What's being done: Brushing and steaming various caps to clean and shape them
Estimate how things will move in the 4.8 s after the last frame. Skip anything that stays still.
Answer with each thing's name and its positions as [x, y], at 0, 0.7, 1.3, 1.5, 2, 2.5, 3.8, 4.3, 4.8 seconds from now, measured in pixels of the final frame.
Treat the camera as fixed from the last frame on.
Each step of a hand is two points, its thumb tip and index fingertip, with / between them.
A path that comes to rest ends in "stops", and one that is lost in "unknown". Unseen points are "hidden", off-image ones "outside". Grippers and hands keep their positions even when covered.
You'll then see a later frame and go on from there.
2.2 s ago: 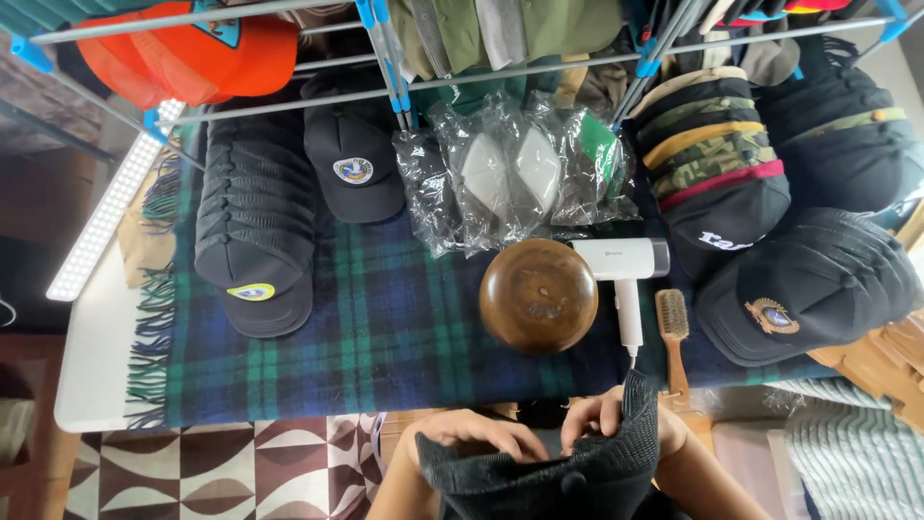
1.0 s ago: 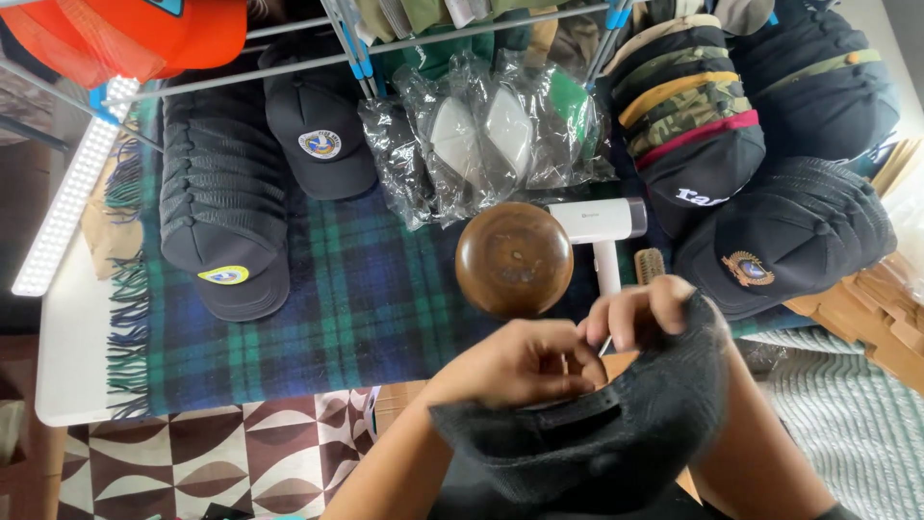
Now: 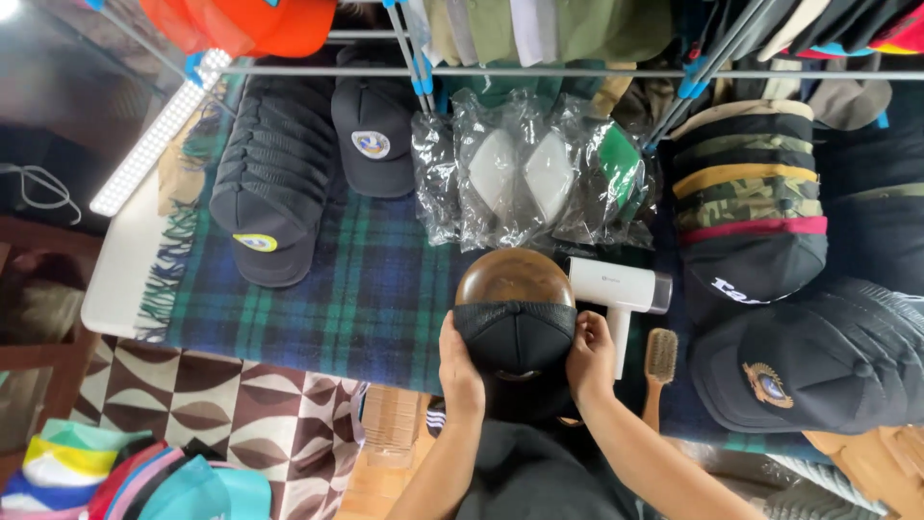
black mesh cap with blue and gold patch: [515, 354] [468, 324] [356, 194] [354, 163] [374, 156] stops
black mesh cap with copper crest: [780, 376] [780, 376] [780, 376] [780, 376] [780, 376] [780, 376] [790, 371] [653, 364] [510, 319]
left hand: [448, 339]/[448, 318] [379, 284]/[404, 259] [319, 219]/[306, 205] [321, 191]/[309, 181] [362, 185]/[344, 173] [375, 181]/[351, 150] [751, 377]/[729, 323] [621, 329]/[609, 279] [441, 323]/[434, 310]
right hand: [582, 326]/[574, 325] [520, 290]/[509, 277] [409, 159]/[408, 154] [383, 119]/[412, 131] [372, 129]/[407, 105] [393, 209]/[399, 180] [757, 432]/[755, 415] [620, 346]/[609, 343] [576, 280]/[572, 268]

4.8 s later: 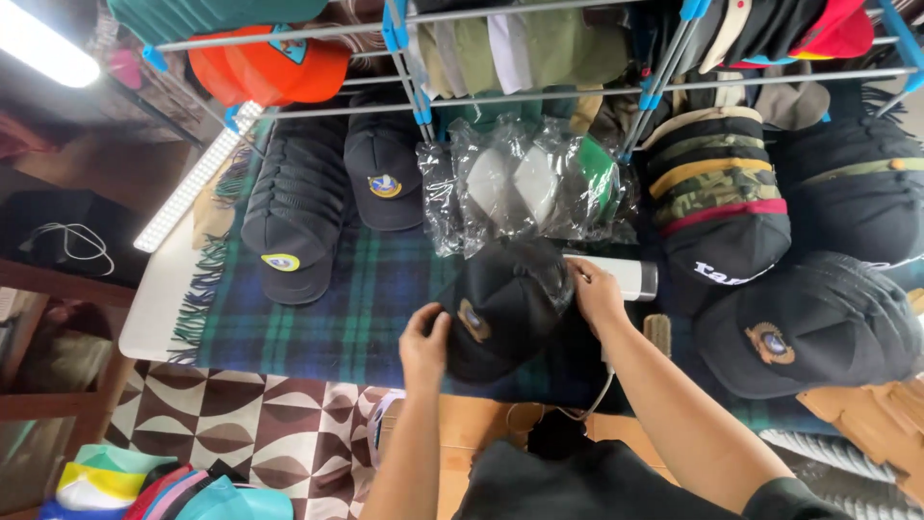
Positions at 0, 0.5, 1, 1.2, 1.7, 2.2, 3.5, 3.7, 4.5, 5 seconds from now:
black mesh cap with copper crest: [508, 308] [492, 322] [501, 308] [504, 305] [507, 289] [487, 290] [480, 313] [488, 302] [507, 294] [506, 294]
wooden brush: [657, 338] [657, 338] [651, 357] [657, 350] [528, 311] [502, 270] [510, 256] [557, 227] [585, 304] [557, 384]
left hand: [445, 315]/[439, 305] [481, 378]/[452, 352] [514, 371]/[457, 346] [504, 370]/[463, 335] [508, 357]/[449, 317] [496, 357]/[451, 310] [476, 363]/[468, 360] [477, 361]/[470, 356] [484, 350]/[457, 334] [492, 354]/[461, 331]
right hand: [566, 269]/[562, 260] [607, 369]/[616, 355] [648, 383]/[659, 376] [657, 368]/[665, 380] [569, 302]/[532, 296] [554, 262]/[517, 270] [567, 271]/[506, 262] [602, 242]/[544, 231] [586, 331]/[587, 295] [561, 416]/[575, 379]

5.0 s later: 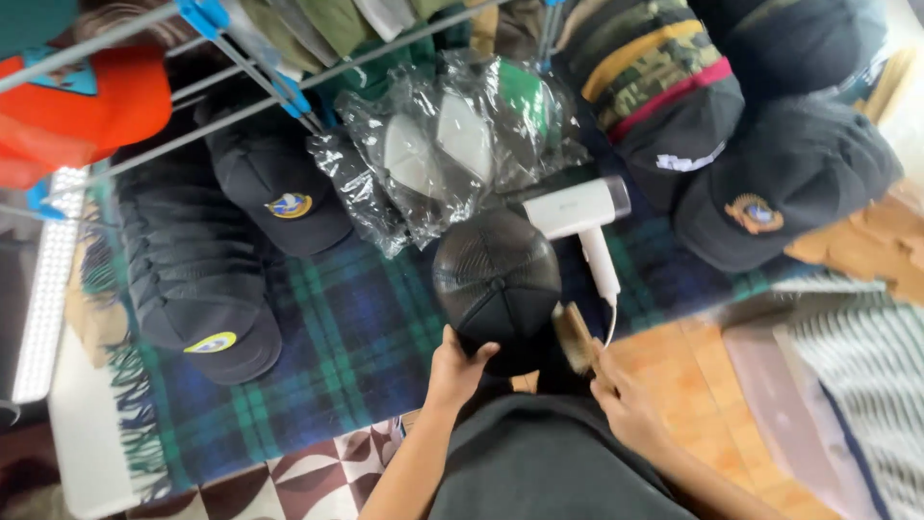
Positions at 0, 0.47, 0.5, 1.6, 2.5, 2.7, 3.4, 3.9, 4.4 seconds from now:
wooden brush: [580, 347] [566, 323] [559, 345] [546, 369] [565, 220] [642, 246] [547, 198] [516, 222] [415, 369]
left hand: [501, 345]/[456, 330] [486, 344]/[460, 328] [482, 342]/[462, 327] [480, 351]/[485, 347] [480, 348]/[484, 336] [477, 349]/[483, 348] [495, 351]/[472, 342] [496, 351]/[468, 335] [489, 359]/[480, 346]
right hand: [596, 375]/[594, 332] [559, 363]/[580, 322] [553, 384]/[570, 343] [548, 405]/[565, 368] [587, 250]/[560, 211] [643, 277]/[639, 260] [550, 226]/[531, 201] [538, 221]/[504, 207] [436, 343]/[449, 325]

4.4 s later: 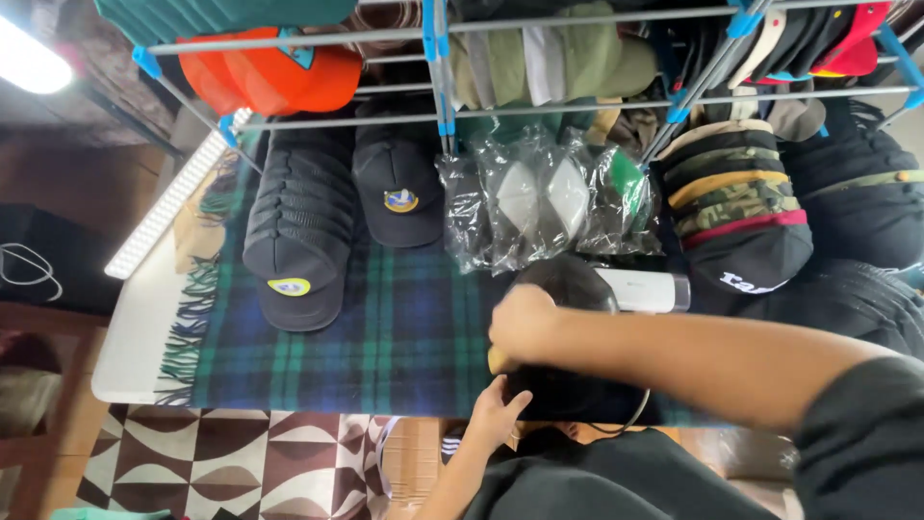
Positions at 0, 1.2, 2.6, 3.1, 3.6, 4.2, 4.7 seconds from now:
black mesh cap with copper crest: [563, 325] [557, 336] [596, 338] [586, 332] [584, 324] [577, 332] [551, 325]
wooden brush: [498, 357] [732, 367] stops
white handheld steamer: [642, 295] [642, 295] [570, 250] [653, 232] [685, 361] [674, 306] [481, 264]
left hand: [527, 394]/[520, 381] [549, 381]/[518, 357] [622, 351]/[513, 301] [614, 351]/[525, 294] [604, 348]/[542, 286] [579, 360]/[568, 314] [500, 317]/[496, 301]
right hand: [506, 350]/[517, 343] [661, 335]/[671, 322] [638, 272]/[598, 234] [675, 294]/[677, 243] [679, 410]/[697, 379] [640, 380]/[689, 341] [570, 334]/[577, 295]

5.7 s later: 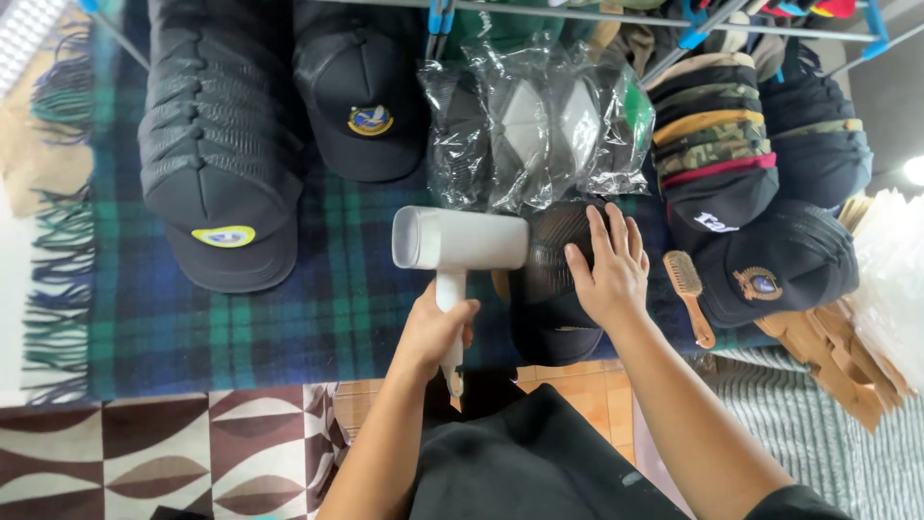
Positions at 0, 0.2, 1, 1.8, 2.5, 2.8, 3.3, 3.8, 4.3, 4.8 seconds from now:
black mesh cap with copper crest: [563, 282] [566, 286] [576, 295] [570, 293] [554, 303] [562, 301] [560, 294] [569, 290] stops
white handheld steamer: [459, 248] [478, 284] [507, 362] [489, 350] [456, 269] [475, 329] [598, 387] [582, 402] [604, 305] [592, 279]
left hand: [478, 308]/[469, 296] [494, 343]/[484, 327] [557, 408]/[532, 375] [530, 391]/[509, 367] [486, 311]/[476, 300] [516, 363]/[499, 350] [654, 383]/[626, 372] [636, 388]/[609, 384] [660, 325]/[597, 338] [646, 306]/[588, 319]
right hand: [570, 248]/[591, 210] [573, 252]/[591, 211] [566, 245]/[541, 228] [568, 243]/[548, 221] [561, 264]/[533, 236] [560, 258]/[534, 236] [559, 251]/[530, 229] [558, 242]/[531, 227] [570, 227]/[541, 228] [571, 226]/[543, 227]

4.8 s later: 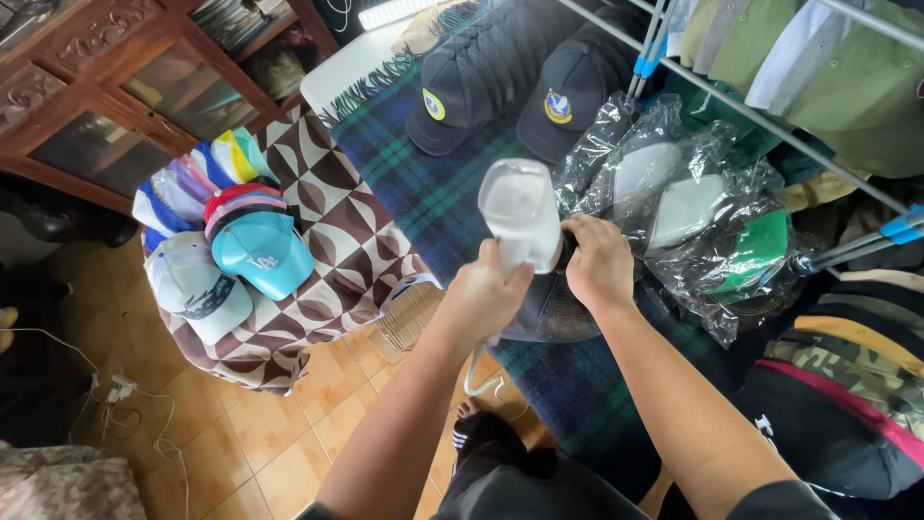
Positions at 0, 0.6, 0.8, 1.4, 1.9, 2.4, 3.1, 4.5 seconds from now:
black mesh cap with copper crest: [549, 292] [547, 297] [546, 293] [544, 290] [540, 291] [548, 292] [546, 288] [525, 274]
white handheld steamer: [520, 221] [554, 211] [531, 225] [534, 205] [518, 210] [502, 234] [525, 283] [481, 199]
left hand: [531, 271]/[502, 261] [550, 262]/[522, 246] [531, 276]/[501, 260] [536, 262]/[504, 250] [525, 268]/[495, 255] [513, 295]/[483, 285] [530, 341]/[503, 320] [470, 216]/[472, 225]
right hand: [587, 243]/[567, 223] [596, 241]/[585, 219] [592, 238]/[580, 222] [592, 240]/[579, 224] [594, 240]/[579, 226] [596, 239]/[579, 225] [598, 237]/[581, 223] [538, 241]/[553, 221]

